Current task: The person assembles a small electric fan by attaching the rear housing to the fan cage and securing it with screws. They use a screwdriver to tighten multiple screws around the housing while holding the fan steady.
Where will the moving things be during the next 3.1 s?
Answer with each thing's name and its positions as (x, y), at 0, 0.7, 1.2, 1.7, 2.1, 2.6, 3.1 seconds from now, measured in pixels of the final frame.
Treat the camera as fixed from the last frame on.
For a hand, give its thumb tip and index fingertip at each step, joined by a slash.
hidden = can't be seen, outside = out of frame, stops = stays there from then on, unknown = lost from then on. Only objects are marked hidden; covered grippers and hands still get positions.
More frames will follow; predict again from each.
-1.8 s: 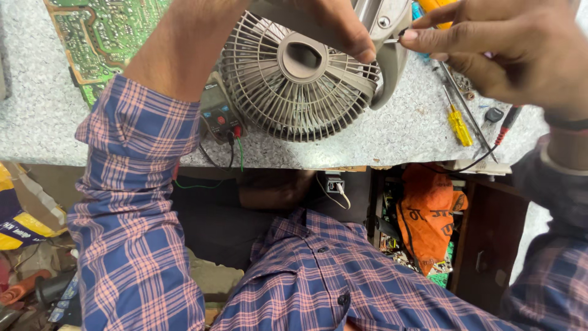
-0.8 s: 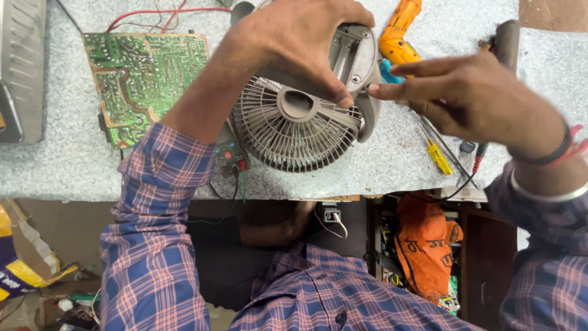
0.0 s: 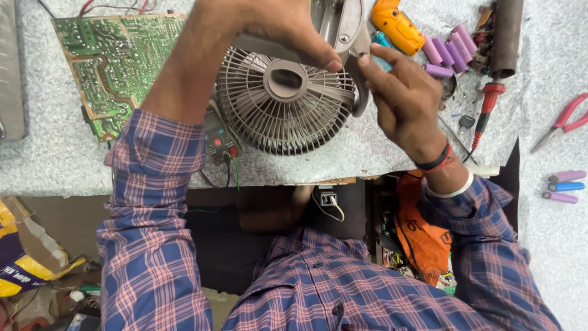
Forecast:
red-handled screwdriver: (360, 60) (367, 55) (361, 61) (357, 61) (359, 69) (362, 78) (396, 69)
left hand: (329, 68)/(314, 25) (336, 75)/(312, 56) (339, 79)/(313, 60) (337, 83)/(317, 30) (339, 95)/(338, 31) (335, 95)/(338, 18) (342, 66)/(324, 43)
right hand: (374, 79)/(360, 57) (421, 70)/(380, 55) (398, 71)/(369, 66) (399, 73)/(370, 63) (426, 79)/(383, 77) (412, 108)/(371, 85) (380, 69)/(387, 36)

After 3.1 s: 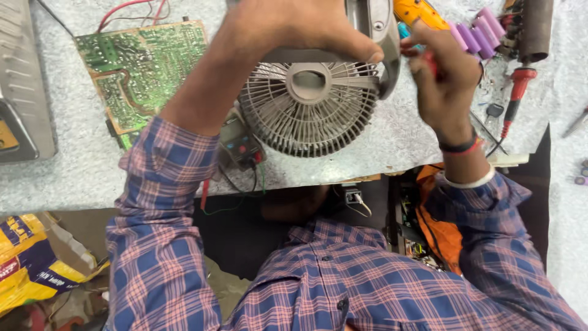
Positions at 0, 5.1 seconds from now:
right hand: (408, 59)/(416, 25) (408, 39)/(401, 36)

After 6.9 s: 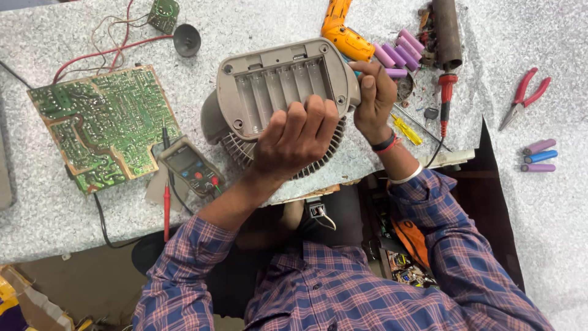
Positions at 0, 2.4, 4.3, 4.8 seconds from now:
small grey electric fan: (280, 103) (262, 117) (266, 86) (271, 76)
right hand: (368, 70)/(351, 60) (300, 135)/(274, 144) (329, 114)/(322, 91) (328, 96)/(314, 46)

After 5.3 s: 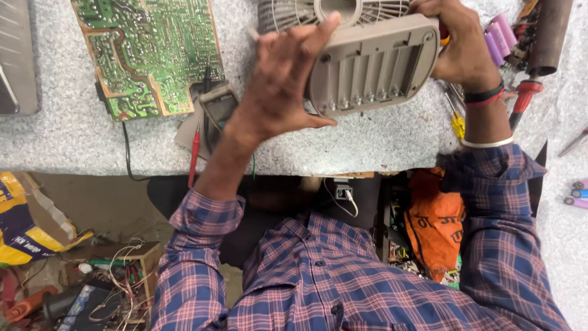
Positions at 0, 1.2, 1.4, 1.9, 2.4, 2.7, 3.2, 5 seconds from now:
small grey electric fan: (354, 51) (350, 43) (352, 43) (352, 47) (349, 49) (351, 52) (355, 56) (346, 79)
red-handled screwdriver: (444, 33) (448, 25) (452, 28) (464, 39) (410, 39) (442, 28) (450, 31) (420, 80)
left hand: (336, 131)/(322, 25) (344, 113)/(321, 15) (350, 113)/(326, 17) (353, 108)/(319, 5) (346, 120)/(313, 19) (349, 118)/(318, 13) (355, 116)/(329, 18) (374, 79)/(327, 35)
right hand: (400, 58)/(417, 20) (422, 55)/outside (526, 7)/outside (457, 37)/(448, 21) (419, 50)/(413, 30) (437, 37)/(430, 20) (447, 45)/(440, 32) (420, 86)/(413, 75)

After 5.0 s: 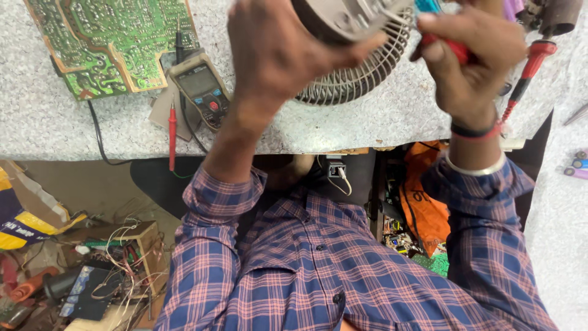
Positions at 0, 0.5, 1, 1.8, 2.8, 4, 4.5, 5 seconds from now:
small grey electric fan: (345, 41) (323, 13) (326, 12) (369, 12) (348, 24) (344, 23) (346, 22) (349, 22)
red-handled screwdriver: (432, 40) (403, 5) (417, 9) outside (461, 0) (498, 32) (463, 2) (459, 1)
left hand: (377, 40)/outside outside outside (347, 4)/outside (409, 44)/(378, 17) (378, 41)/(354, 4) (398, 45)/(360, 20) (409, 42)/(376, 21)
right hand: (432, 48)/(423, 35) (388, 4)/outside (392, 16)/outside (391, 4)/outside (395, 28)/outside (479, 36)/(486, 16) (492, 34)/(475, 15) (503, 38)/(473, 9)

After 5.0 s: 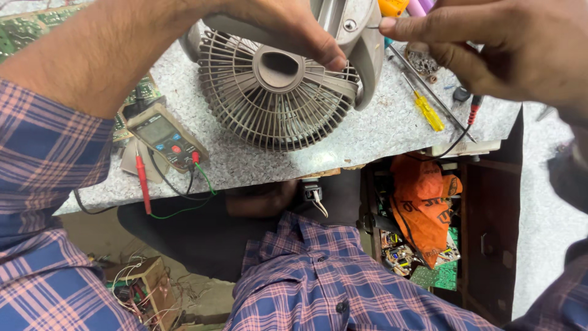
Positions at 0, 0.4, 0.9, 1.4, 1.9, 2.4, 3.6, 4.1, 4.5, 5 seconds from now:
red-handled screwdriver: (379, 28) (377, 26) (373, 26) (369, 34) (371, 39) (375, 43) (366, 35) (375, 37) (375, 43) (362, 45)
left hand: (338, 71)/(315, 52) (340, 74)/(318, 40) (338, 67)/(307, 49) (340, 60)/(315, 35) (343, 60)/(314, 39) (352, 70)/(337, 34) (351, 58)/(331, 45) (347, 63)/(321, 53) (346, 66)/(330, 24) (344, 68)/(316, 33)
right hand: (427, 55)/(392, 33) (437, 55)/(388, 33) (409, 54)/(380, 32) (411, 48)/(378, 37) (407, 53)/(376, 42) (426, 53)/(390, 43) (394, 64)/(371, 36) (423, 40)/(395, 37) (439, 47)/(391, 43) (409, 82)/(367, 55)

